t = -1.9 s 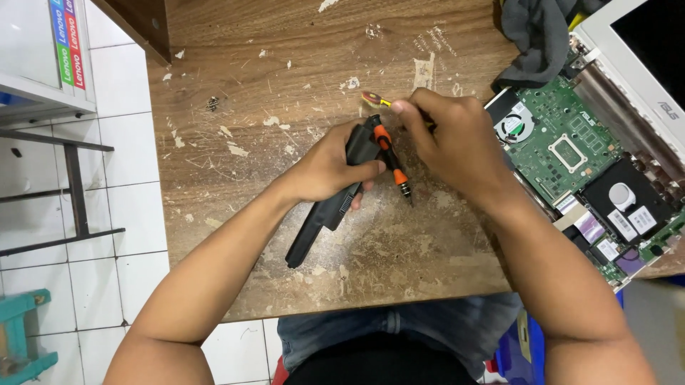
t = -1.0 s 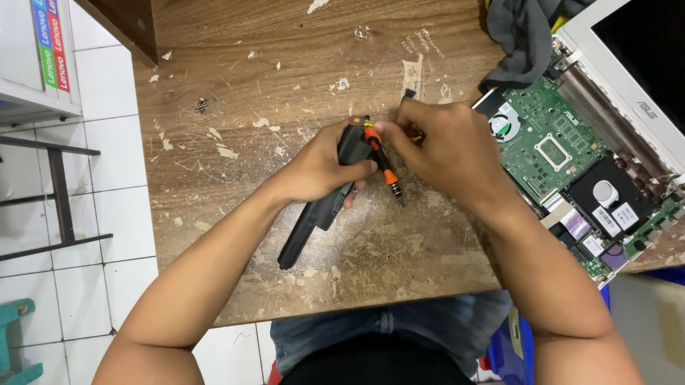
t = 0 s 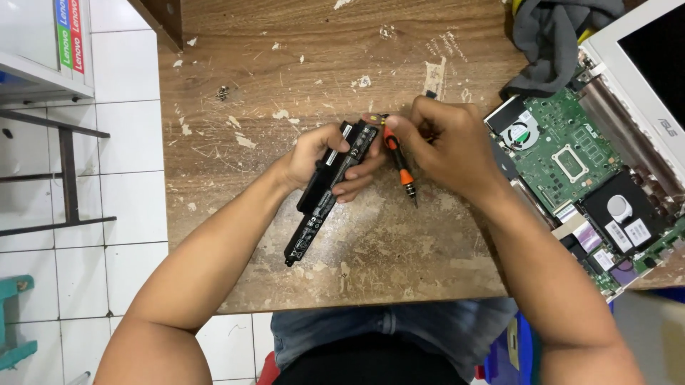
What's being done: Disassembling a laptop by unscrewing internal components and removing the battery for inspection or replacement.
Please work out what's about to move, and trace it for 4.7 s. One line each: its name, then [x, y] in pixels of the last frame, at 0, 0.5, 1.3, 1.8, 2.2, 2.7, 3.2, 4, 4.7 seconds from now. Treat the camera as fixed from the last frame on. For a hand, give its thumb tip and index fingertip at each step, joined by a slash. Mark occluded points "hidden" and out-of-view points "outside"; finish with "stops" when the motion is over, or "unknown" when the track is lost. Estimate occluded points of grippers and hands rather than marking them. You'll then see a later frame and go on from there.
yellow toothbrush: [413, 126] [418, 125] [408, 132] [411, 136] [418, 127] [414, 129] [430, 112] [422, 127] [411, 136]
left hand: [342, 147]/[377, 151] [339, 145]/[372, 151] [333, 144]/[366, 151] [335, 143]/[367, 151] [334, 144]/[367, 152] [333, 144]/[366, 152] [344, 149]/[372, 155] [368, 153]/[384, 153] [388, 160]/[383, 136]
right hand: [384, 125]/[412, 146] [387, 124]/[421, 146] [378, 126]/[415, 146] [381, 123]/[415, 145] [385, 121]/[418, 142] [380, 124]/[413, 142] [407, 95]/[428, 123] [388, 116]/[421, 137] [389, 130]/[417, 154]

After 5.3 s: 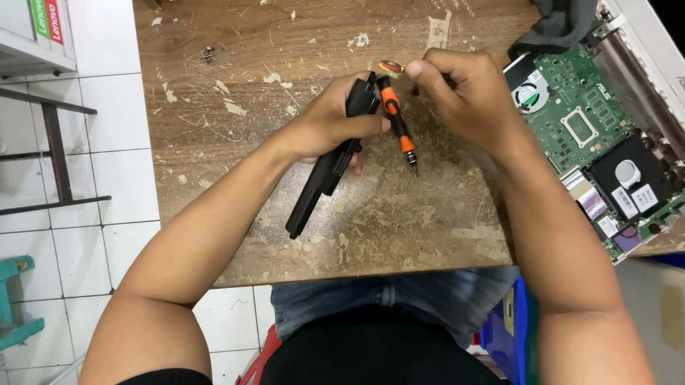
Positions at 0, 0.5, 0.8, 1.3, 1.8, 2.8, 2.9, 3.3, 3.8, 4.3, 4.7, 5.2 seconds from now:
long black laptop battery: [334, 158] [329, 157] [324, 160] [322, 157] [321, 161] [325, 154] [326, 157] [326, 156] [326, 157] [324, 157] [330, 152] [348, 156]
yellow toothbrush: [430, 78] [411, 91] [422, 84] [403, 93] [406, 96] [390, 115] [393, 112] [402, 95] [386, 131] [388, 130] [433, 75] [435, 35]
left hand: [390, 127]/[395, 97] [380, 129]/[378, 113] [370, 130]/[373, 114] [371, 126]/[375, 112] [371, 125]/[371, 110] [346, 56]/[364, 105] [346, 55]/[360, 101] [350, 54]/[359, 100] [349, 56]/[362, 102] [352, 56]/[371, 104] [350, 86]/[365, 92] [374, 96]/[394, 91]
right hand: [403, 73]/[410, 99] [388, 81]/[398, 106] [393, 77]/[412, 104] [373, 85]/[393, 103] [378, 84]/[392, 107] [361, 111]/[384, 123] [368, 103]/[392, 116] [373, 96]/[398, 104] [356, 122]/[382, 127] [354, 119]/[379, 127] [409, 64]/[424, 84] [430, 42]/[423, 15]

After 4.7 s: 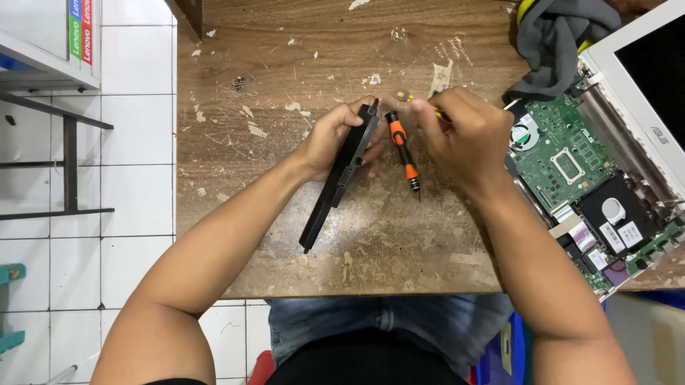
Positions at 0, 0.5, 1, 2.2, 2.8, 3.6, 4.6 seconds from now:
long black laptop battery: [341, 174] [358, 178] [330, 163] [332, 167] [340, 147] [343, 149] [338, 158]
yellow toothbrush: [437, 112] [439, 79] [433, 108] [392, 156] [395, 139] [415, 126] [398, 135]
left hand: [363, 117]/[376, 123] [384, 127]/[402, 124] [372, 114]/[390, 116] [380, 113]/[394, 127] [355, 81]/[360, 88] [350, 77]/[346, 78] [357, 85]/[363, 123]
right hand: [416, 101]/[428, 120] [436, 85]/[430, 62] [419, 106]/[426, 113] [382, 157]/[409, 155] [384, 140]/[413, 143] [402, 127]/[434, 133] [387, 135]/[417, 140]

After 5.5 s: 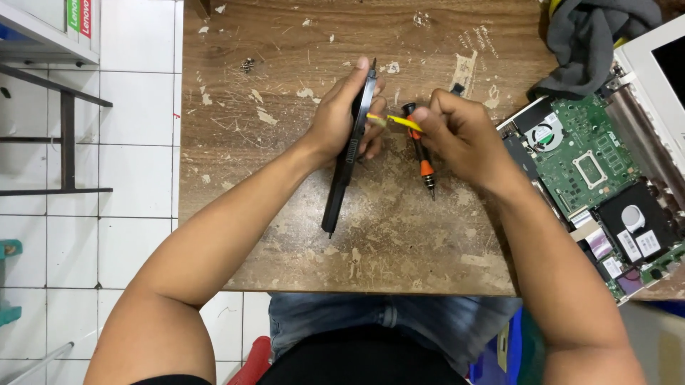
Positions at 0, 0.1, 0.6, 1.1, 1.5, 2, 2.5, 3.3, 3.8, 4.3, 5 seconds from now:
long black laptop battery: [351, 149] [351, 147] [348, 148] [356, 146] [357, 143] [366, 131] [362, 132] [364, 136] [362, 135] [366, 145] [354, 141]
yellow toothbrush: [417, 127] [417, 125] [412, 134] [409, 129] [412, 122] [397, 125] [396, 134] [391, 128] [409, 135] [427, 131] [398, 159]
left hand: [366, 60]/[379, 102] [366, 59]/[379, 101] [364, 62]/[382, 98] [368, 65]/[383, 83] [356, 57]/[370, 83] [332, 60]/[346, 68] [323, 65]/[342, 74] [323, 61]/[328, 56] [356, 58]/[363, 67] [384, 80]/[400, 89] [384, 79]/[407, 81]
right hand: [416, 116]/[436, 138] [416, 117]/[435, 139] [412, 124]/[430, 143] [402, 127]/[424, 138] [405, 123]/[432, 136] [398, 126]/[387, 102] [395, 134]/[380, 113] [390, 134]/[374, 111] [396, 140]/[384, 123] [412, 139]/[398, 125] [396, 157]/[368, 153]

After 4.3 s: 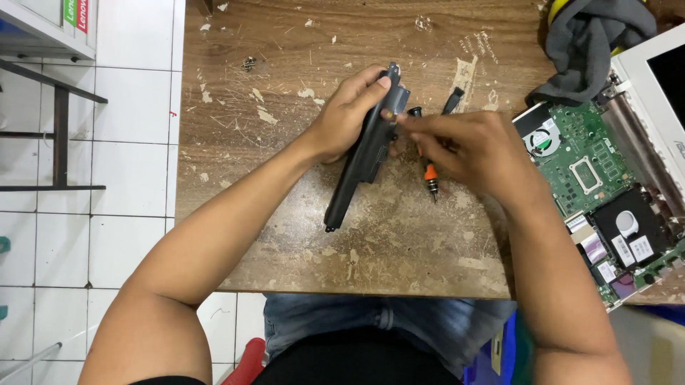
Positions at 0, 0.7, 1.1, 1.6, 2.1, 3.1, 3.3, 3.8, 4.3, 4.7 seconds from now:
long black laptop battery: [367, 145] [355, 142] [356, 141] [352, 140] [354, 139] [344, 115] stops
yellow toothbrush: [428, 133] [397, 160] [392, 166] [398, 142] [404, 146] [387, 176] [385, 169] [386, 162] [386, 152] [387, 159]
left hand: [386, 82]/[401, 91] [386, 81]/[408, 83] [389, 79]/[407, 83] [384, 77]/[404, 85] [380, 73]/[401, 78] [321, 37]/[365, 41] [324, 37]/[364, 42] [328, 37]/[366, 42] [327, 36]/[354, 63] [330, 36]/[354, 53]
right hand: [413, 140]/[400, 126] [396, 158]/[369, 154] [392, 160]/[365, 158] [391, 147]/[369, 137] [390, 148]/[371, 143] [372, 183]/[352, 180] [374, 173]/[354, 171] [375, 169]/[358, 165] [373, 158]/[390, 163] [377, 162]/[394, 165]

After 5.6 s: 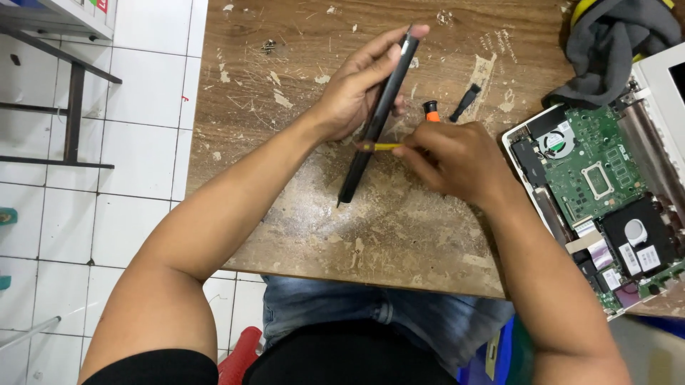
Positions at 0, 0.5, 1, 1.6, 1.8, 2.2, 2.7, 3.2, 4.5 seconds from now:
long black laptop battery: [378, 118] [372, 135] [374, 136] [377, 131] [377, 132] [380, 124] [379, 117] [381, 120] [396, 127]
yellow toothbrush: [408, 148] [425, 130] [503, 78] [511, 116] stops
gray and yellow cloth: [610, 46] [610, 46] [610, 46] [637, 27] [595, 17] [536, 32] [541, 44] [511, 48] [472, 68]
left hand: [400, 54]/[422, 28] [404, 58]/[426, 69] [409, 74]/[418, 66] [412, 73]/[419, 64] [412, 73]/[419, 65] [409, 62]/[420, 45] [402, 51]/[412, 37] [400, 50]/[401, 70] [402, 52]/[413, 74]
right hand: [405, 143]/[412, 150] [415, 128]/[426, 138] [478, 80]/[491, 78] [574, 62]/[577, 70] [533, 54]/[533, 42] [540, 46]/[546, 37] [582, 40]/[578, 26] [511, 68]/[510, 50] [407, 119]/[420, 116]

